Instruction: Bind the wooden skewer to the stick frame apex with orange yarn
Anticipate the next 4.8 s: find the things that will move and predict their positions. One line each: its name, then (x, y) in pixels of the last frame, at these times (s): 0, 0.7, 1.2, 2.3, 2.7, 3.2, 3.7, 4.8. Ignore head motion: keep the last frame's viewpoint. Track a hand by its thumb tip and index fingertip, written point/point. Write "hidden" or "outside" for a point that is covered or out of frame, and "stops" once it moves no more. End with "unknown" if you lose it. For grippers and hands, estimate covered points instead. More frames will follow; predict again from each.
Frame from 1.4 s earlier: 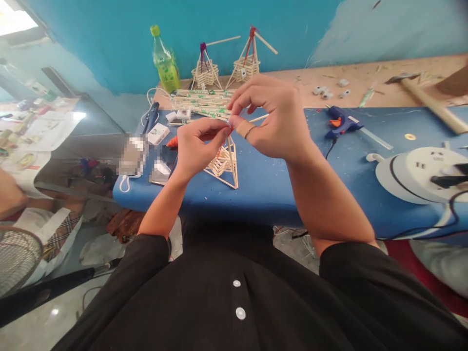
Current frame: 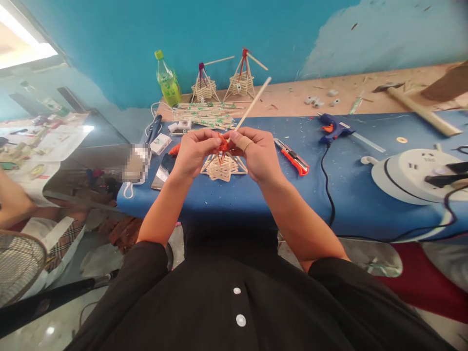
wooden stick pyramid frame with woven star: (222, 166) (227, 166) (229, 164) (232, 165) (232, 165) (237, 170) stops
long wooden skewer: (250, 107) (239, 106) (242, 105) (241, 101) (239, 101) hidden hidden hidden
left hand: (224, 141)/(219, 142) (229, 134)/(224, 134) (228, 125)/(221, 126) (239, 130)/(235, 124) (233, 129)/(232, 122) (238, 134)/(235, 123) (244, 132)/(245, 118) (239, 132)/(237, 115)
right hand: (225, 131)/(225, 141) (236, 123)/(237, 126) (230, 120)/(233, 127) (235, 128)/(234, 125) (237, 125)/(235, 126) (239, 128)/(238, 128) (245, 126)/(247, 120) (249, 129)/(251, 128)

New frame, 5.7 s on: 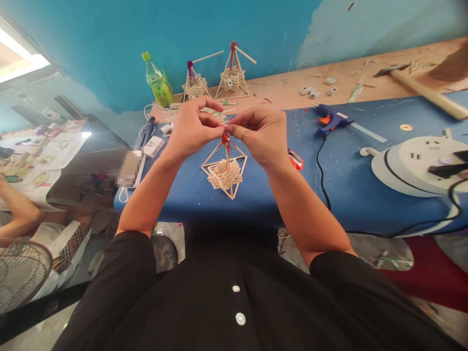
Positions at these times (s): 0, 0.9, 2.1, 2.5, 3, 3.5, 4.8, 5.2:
long wooden skewer: hidden hidden hidden (219, 130) (222, 119) hidden hidden hidden
left hand: (225, 133)/(222, 113) (227, 130)/(220, 120) (222, 133)/(234, 127) (215, 135)/(221, 126) (229, 125)/(212, 124) (224, 130)/(206, 127) (225, 134)/(221, 112) (226, 139)/(229, 115)
right hand: (223, 130)/(228, 128) (226, 130)/(229, 133) (226, 131)/(237, 139) (234, 142)/(236, 144) (225, 125)/(238, 128) (225, 132)/(236, 134) (227, 131)/(228, 132) (224, 142)/(220, 153)

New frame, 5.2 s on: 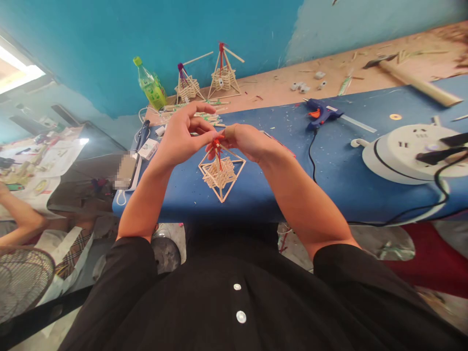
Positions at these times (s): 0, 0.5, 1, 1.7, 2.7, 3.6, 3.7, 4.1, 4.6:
left hand: (216, 138)/(217, 114) (215, 139)/(220, 119) (213, 135)/(208, 122) (217, 138)/(208, 119) (214, 139)/(212, 117) (212, 145)/(200, 133) (211, 144)/(200, 134) (219, 176)/(208, 167) (216, 174)/(214, 176)
right hand: (215, 141)/(212, 152) (217, 140)/(217, 140) (216, 143)/(225, 132) (213, 137)/(222, 136) (211, 134)/(222, 142) (227, 147)/(227, 153) (226, 146)/(227, 152) (239, 161)/(232, 159) (234, 166)/(231, 168)

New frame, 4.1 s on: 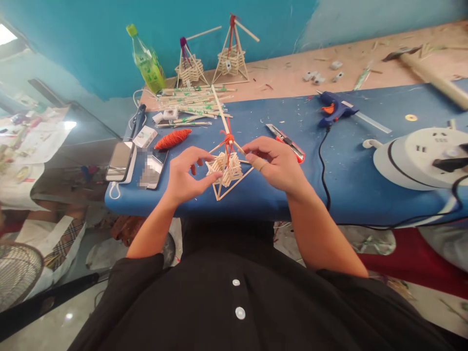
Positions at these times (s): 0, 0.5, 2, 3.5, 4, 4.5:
wooden stick pyramid frame with woven star: (227, 169) (226, 171) (212, 162) stops
long wooden skewer: (221, 111) (223, 114) (256, 162) (240, 183) stops
left hand: (225, 173)/(213, 163) (221, 171)/(219, 174) (219, 177)/(204, 158) unknown
right hand: (246, 158)/(239, 155) (241, 163)/(238, 165) (234, 163)/(227, 164) (244, 170)/(242, 168) unknown

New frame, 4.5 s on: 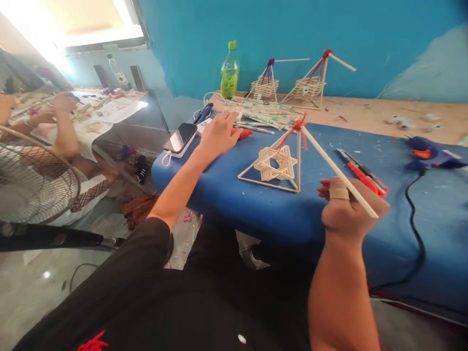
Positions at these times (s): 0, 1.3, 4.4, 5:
orange yarn skein: (243, 134) (222, 206) (193, 161) (218, 159)
left hand: (238, 136)/(240, 129) (213, 259)/(208, 219) (202, 195)/(204, 213) (238, 213)/(236, 198)
right hand: (330, 178)/(320, 182) (272, 270)/(272, 269) (365, 345)/(367, 313) (308, 274)/(288, 263)

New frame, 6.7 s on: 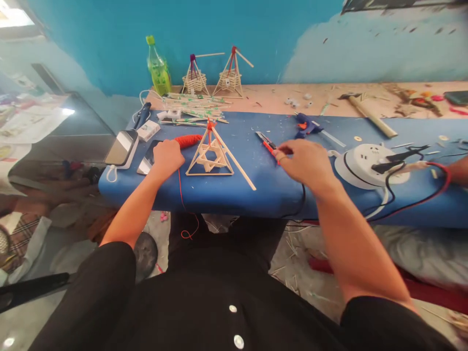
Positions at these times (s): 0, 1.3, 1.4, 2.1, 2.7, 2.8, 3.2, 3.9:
red utility knife: (271, 148) (193, 138) (192, 137) (190, 132) (188, 132) (188, 132) (189, 130) (191, 126)
left hand: (179, 156)/(178, 153) (179, 146)/(177, 144) (178, 144)/(177, 143) (171, 137)/(175, 140) (173, 141)/(178, 139) (174, 141)/(177, 139) (174, 139)/(178, 139) (175, 137)/(178, 139)
right hand: (274, 156)/(276, 154) (194, 139)/(198, 141) (193, 138)/(196, 141) (188, 135)/(194, 135) (186, 133)/(194, 134) (186, 133)/(194, 135) (186, 129)/(193, 131) (189, 127)/(195, 129)

